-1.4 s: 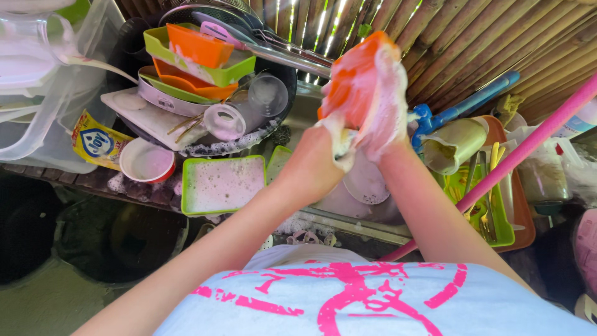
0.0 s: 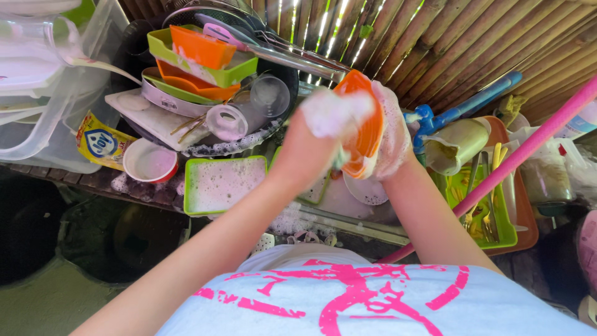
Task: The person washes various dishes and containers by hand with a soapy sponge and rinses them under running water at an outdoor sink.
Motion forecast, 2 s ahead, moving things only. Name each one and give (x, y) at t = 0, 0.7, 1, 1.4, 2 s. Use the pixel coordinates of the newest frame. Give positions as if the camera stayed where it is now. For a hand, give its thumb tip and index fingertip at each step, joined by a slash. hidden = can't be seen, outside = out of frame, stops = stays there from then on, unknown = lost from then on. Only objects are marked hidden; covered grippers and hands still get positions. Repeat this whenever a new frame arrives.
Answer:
orange plastic dish: (364, 126) (349, 136) (357, 107) (355, 136) (344, 129)
soapy sponge: (338, 114) (323, 75) (364, 128) (337, 94) (336, 123)
left hand: (363, 126)/(364, 118) (343, 97)/(342, 97) (360, 144)/(363, 138) (344, 120)/(345, 105) (338, 144)/(335, 142)
right hand: (373, 76)/(343, 87) (351, 74)/(324, 73) (362, 66)/(335, 73) (358, 77)/(333, 75) (349, 82)/(331, 88)

